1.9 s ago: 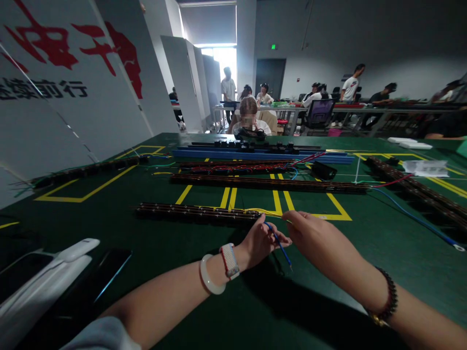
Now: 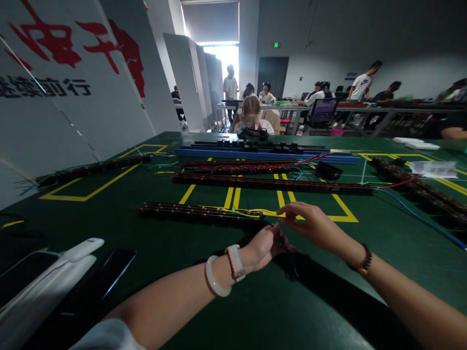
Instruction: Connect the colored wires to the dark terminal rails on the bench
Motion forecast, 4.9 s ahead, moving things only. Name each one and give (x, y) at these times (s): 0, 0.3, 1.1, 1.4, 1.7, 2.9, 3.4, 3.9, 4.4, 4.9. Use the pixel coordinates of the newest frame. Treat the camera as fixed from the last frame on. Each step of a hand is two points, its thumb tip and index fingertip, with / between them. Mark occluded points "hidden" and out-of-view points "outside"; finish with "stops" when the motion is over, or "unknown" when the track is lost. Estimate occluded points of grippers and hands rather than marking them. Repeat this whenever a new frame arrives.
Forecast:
blue wire: (285, 248) (274, 250) (261, 231) (252, 251) (252, 251) (252, 251) (253, 251) (276, 256) (290, 249) (293, 255)
yellow-green wire with ring lug: (230, 211) (230, 211) (230, 211) (230, 211) (235, 212) (267, 208) (300, 216) (311, 240) (295, 230) (305, 251)
yellow wire with red tip: (261, 212) (268, 212) (274, 216) (273, 217) (273, 218) (275, 218) (276, 215) (281, 222) (275, 219) (272, 222)
left hand: (281, 226)/(285, 232) (284, 232)/(283, 245) (262, 236)/(251, 245) (254, 232)/(242, 242) (222, 209)/(216, 204) (263, 237)/(258, 242) (258, 242)/(255, 244) (277, 229)/(287, 239) (283, 224)/(295, 228) (285, 223)/(299, 228)
right hand: (283, 221)/(277, 216) (292, 223)/(285, 216) (289, 226)/(282, 223) (287, 229)/(281, 223) (288, 229)/(282, 224) (288, 225)/(279, 223) (297, 220)/(286, 205) (303, 229)/(292, 231) (289, 230)/(280, 222) (281, 240)/(282, 243)

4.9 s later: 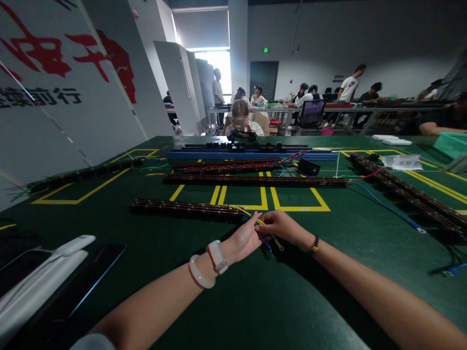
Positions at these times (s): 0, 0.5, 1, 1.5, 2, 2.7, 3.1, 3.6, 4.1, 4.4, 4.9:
yellow-green wire with ring lug: (267, 231) (266, 233) (266, 235) (267, 234) hidden hidden (266, 244) (260, 242) (260, 242) (261, 242) (264, 246)
left hand: (260, 212)/(272, 216) (256, 215)/(260, 220) (255, 213)/(269, 213) (254, 213)/(267, 213) (256, 214)/(264, 217) (256, 217)/(261, 219) (256, 216)/(258, 224) stops
right hand: (256, 229)/(258, 231) (261, 229)/(254, 224) (260, 226)/(261, 231) (260, 229)/(259, 234) (268, 228)/(263, 226) (268, 227)/(255, 221) (261, 239)/(257, 238) (270, 210)/(264, 209) (269, 215)/(261, 211) (269, 215)/(261, 210) (260, 240)/(257, 241)

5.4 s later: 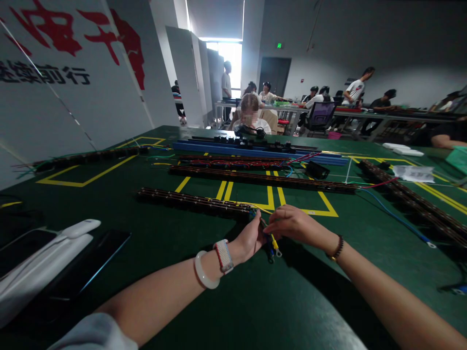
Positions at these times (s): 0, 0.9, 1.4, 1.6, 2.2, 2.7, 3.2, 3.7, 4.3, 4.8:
blue wire: (269, 245) (267, 247) (267, 245) (267, 245) (249, 218) (239, 233) stops
yellow-green wire with ring lug: (271, 235) (222, 200) (232, 203) (232, 203) (232, 203) (233, 204) (235, 206) (245, 208) (238, 208) (238, 203)
left hand: (260, 211)/(269, 224) (266, 222)/(273, 217) (269, 225)/(272, 223) (265, 219)/(268, 224) (249, 229)/(243, 235) (246, 215)/(238, 215) (223, 204)/(223, 204) (248, 206)/(246, 207) (232, 209)/(231, 207) (244, 203)/(241, 204)
right hand: (272, 234)/(264, 234) (229, 205)/(222, 200) (241, 202)/(233, 194) (270, 209)/(262, 201) (273, 216)/(267, 212) (273, 215)/(267, 212) (274, 215)/(271, 215) (275, 212)/(271, 211) stops

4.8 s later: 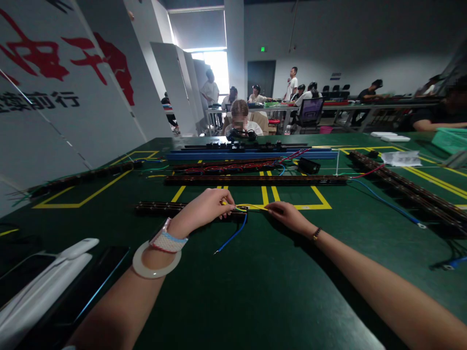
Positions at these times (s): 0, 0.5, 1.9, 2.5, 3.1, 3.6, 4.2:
blue wire: (235, 234) (235, 234) hidden hidden hidden hidden (251, 245)
yellow-green wire with ring lug: (232, 206) (267, 228) hidden hidden (258, 230) (259, 230) (256, 245)
yellow wire with red tip: (254, 207) (255, 207) (247, 211) (243, 213) (242, 215) (243, 214) (252, 206)
left hand: (235, 206)/(233, 207) (278, 246)/(282, 239) (261, 217)/(269, 224) (259, 217)/(261, 223) (257, 218)/(260, 221) (258, 215)/(259, 224) (252, 214)/(256, 223)
right hand: (269, 212)/(264, 210) (269, 211)/(262, 210) (263, 224)/(263, 226) (263, 235)/(254, 226) (259, 247)/(259, 232) (269, 240)/(267, 235) (276, 207)/(271, 207)

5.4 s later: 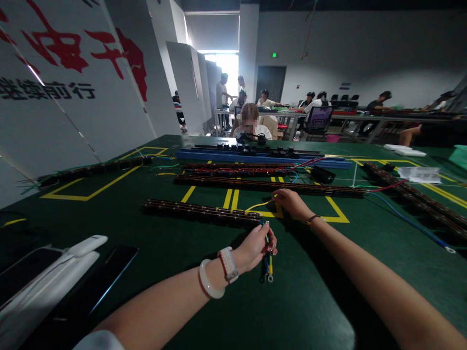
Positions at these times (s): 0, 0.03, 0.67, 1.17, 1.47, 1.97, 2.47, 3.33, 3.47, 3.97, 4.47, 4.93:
blue wire: (265, 257) (265, 257) (269, 244) (275, 252) (278, 258) (277, 257) (254, 254) (246, 247) stops
yellow-green wire with ring lug: (270, 258) (270, 258) (274, 255) (270, 222) (234, 213) (236, 213) (236, 213) (242, 216) (235, 215) (237, 216) (272, 257) (276, 262)
left hand: (268, 223)/(272, 233) (268, 223)/(272, 233) (270, 222)/(272, 232) (269, 228)/(276, 232) (274, 234)/(280, 230) (276, 233)/(283, 230) (270, 232)/(269, 244) (240, 228)/(235, 230) (229, 219)/(226, 212) (231, 218)/(224, 215) (271, 264)/(279, 255) (282, 300)/(288, 292)
right hand: (273, 199)/(272, 197) (275, 201)/(274, 198) (285, 258)/(272, 254) (275, 226)/(268, 222) (238, 215)/(239, 215) (247, 218)/(244, 214) (301, 225)/(293, 222) (301, 226)/(292, 222) (300, 226)/(292, 222) (300, 226)/(293, 224) (299, 225)/(292, 222) (243, 229)/(248, 209)

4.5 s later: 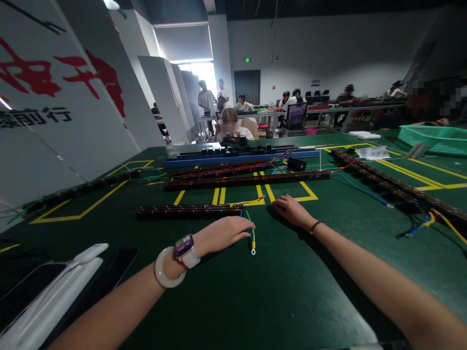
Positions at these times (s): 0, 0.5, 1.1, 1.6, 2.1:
dark terminal rail: (190, 211) (189, 212) (193, 212) (270, 216) (386, 217)
blue wire: (240, 214) (240, 214) (236, 233) (329, 250) outside
yellow-green wire with ring lug: (252, 231) (255, 235) (260, 238) (353, 261) outside
left hand: (250, 235)/(256, 229) (260, 260)/(266, 255) (257, 266)/(263, 261) (256, 270)/(263, 264) (256, 266)/(266, 262)
right hand: (276, 207)/(271, 206) (229, 217)/(233, 201) (237, 218)/(239, 206) (319, 228)/(321, 221) (460, 256)/outside

